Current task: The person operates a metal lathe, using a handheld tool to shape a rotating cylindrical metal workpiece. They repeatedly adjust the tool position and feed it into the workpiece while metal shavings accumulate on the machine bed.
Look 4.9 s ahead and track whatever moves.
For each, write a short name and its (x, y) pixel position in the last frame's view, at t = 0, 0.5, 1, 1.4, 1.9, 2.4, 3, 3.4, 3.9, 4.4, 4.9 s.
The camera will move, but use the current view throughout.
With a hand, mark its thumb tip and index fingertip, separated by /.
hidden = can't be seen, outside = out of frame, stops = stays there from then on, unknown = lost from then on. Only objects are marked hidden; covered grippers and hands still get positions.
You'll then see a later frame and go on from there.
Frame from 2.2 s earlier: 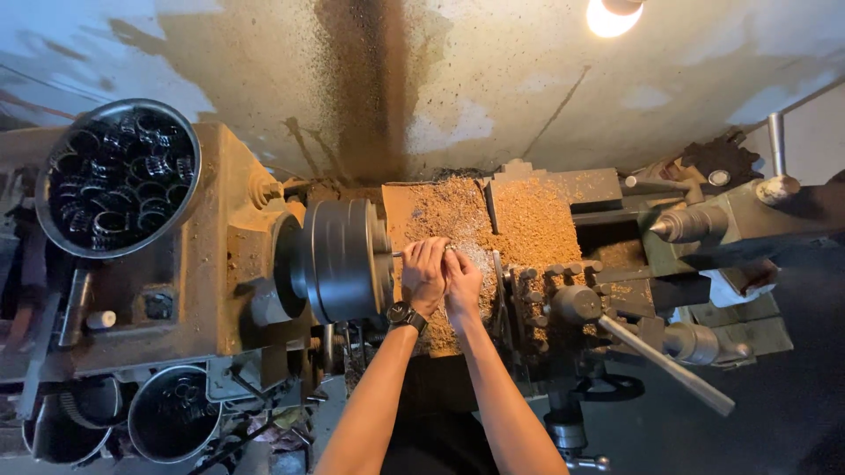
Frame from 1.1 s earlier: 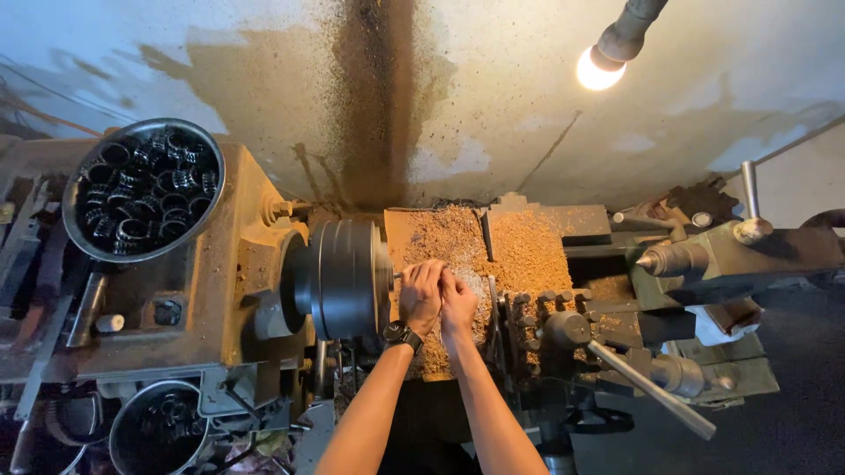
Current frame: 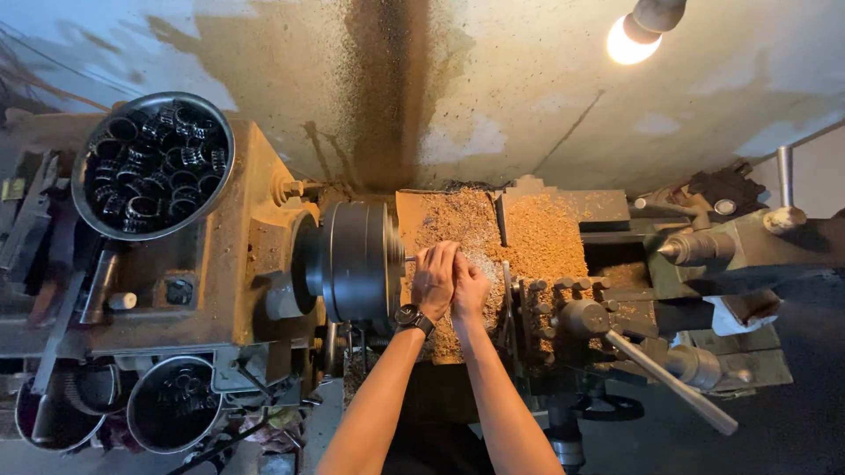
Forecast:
small metal bearing cage ring: hidden hidden (459, 254) (459, 254) hidden hidden (469, 298) (462, 298) (466, 261) (462, 254) hidden
left hand: (455, 257)/(455, 242) (455, 258)/(455, 245) (455, 258)/(456, 245) (455, 257)/(457, 245) (455, 257)/(455, 243) (450, 261)/(451, 244) (447, 302)/(463, 307) (455, 305)/(460, 301) (461, 282)/(456, 256) (455, 258)/(458, 244) (456, 255)/(456, 241)
right hand: (462, 256)/(453, 257) (459, 255)/(450, 259) (460, 256)/(452, 257) (460, 256)/(452, 256) (460, 255)/(452, 255) (461, 250)/(450, 260) (466, 304)/(479, 284) (467, 313)/(470, 289) (475, 267)/(475, 259) (458, 258)/(454, 252) (459, 256)/(452, 255)

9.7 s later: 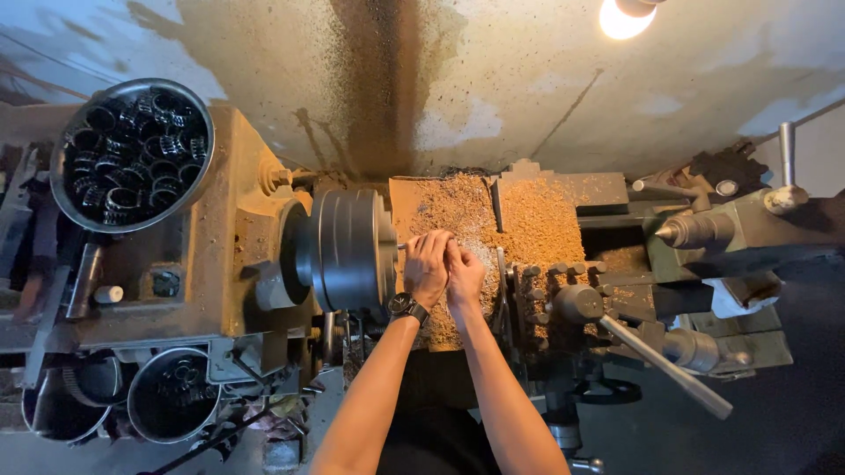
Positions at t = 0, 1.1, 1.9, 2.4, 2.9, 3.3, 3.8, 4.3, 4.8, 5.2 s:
left hand: (448, 244)/(449, 231) (450, 244)/(449, 230) (450, 244)/(450, 232) (450, 247)/(449, 233) (449, 246)/(450, 230) (450, 245)/(450, 230) (449, 244)/(448, 230) (449, 245)/(450, 231) (455, 276)/(451, 252) (449, 321)/(449, 312)
right hand: (454, 243)/(446, 248) (455, 243)/(449, 241) (455, 245)/(447, 242) (454, 246)/(448, 244) (454, 243)/(447, 243) (455, 241)/(447, 243) (454, 241)/(448, 244) (455, 240)/(447, 245) (467, 244)/(458, 254) (467, 326)/(482, 300)

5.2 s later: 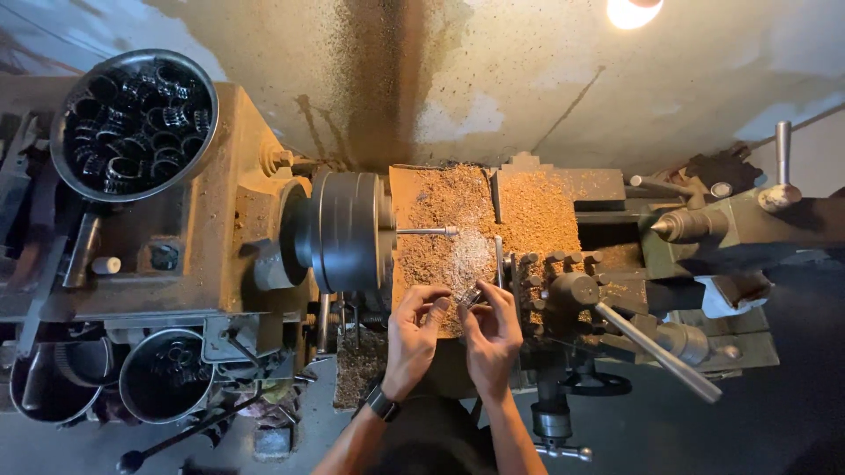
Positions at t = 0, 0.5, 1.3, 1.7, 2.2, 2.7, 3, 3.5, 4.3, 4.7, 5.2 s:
small metal bearing cage ring: (470, 297) (462, 304) (467, 309) (464, 236) (451, 229) (452, 228) hidden hidden hidden hidden hidden
left hand: (447, 301)/(447, 293) (449, 311)/(451, 305) (456, 332)/(460, 296) (442, 268)/(441, 241) (443, 236)/(447, 219) (450, 232)/(450, 219) stops
right hand: (465, 307)/(480, 282) (453, 317)/(469, 290) (461, 317)/(463, 295) (475, 237)/(461, 238) (453, 232)/(445, 230) stops

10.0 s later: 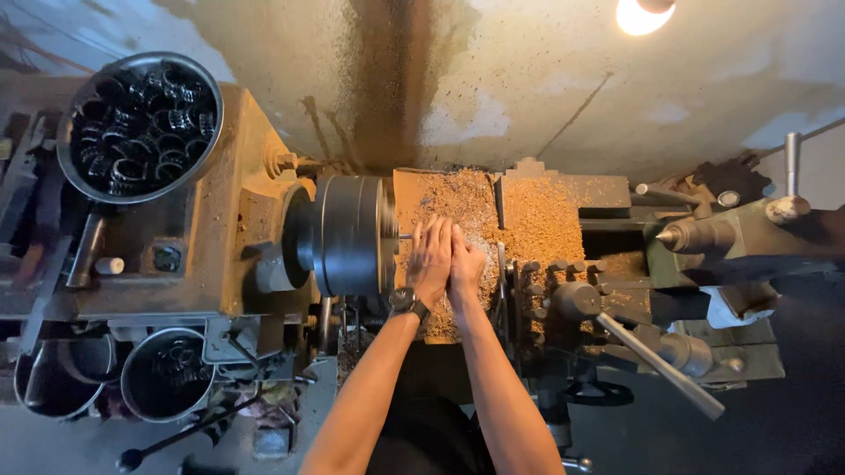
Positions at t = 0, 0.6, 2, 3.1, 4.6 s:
small metal bearing cage ring: hidden (469, 306) (87, 428) hidden hidden
left hand: (446, 244)/(448, 219) (446, 312)/(448, 301) (93, 408)/(79, 411) (197, 92)/(192, 91) (456, 265)/(445, 231)
right hand: (460, 231)/(448, 247) (461, 317)/(478, 290) (460, 309)/(456, 292) (490, 307)/(489, 293) (481, 242)/(469, 239)

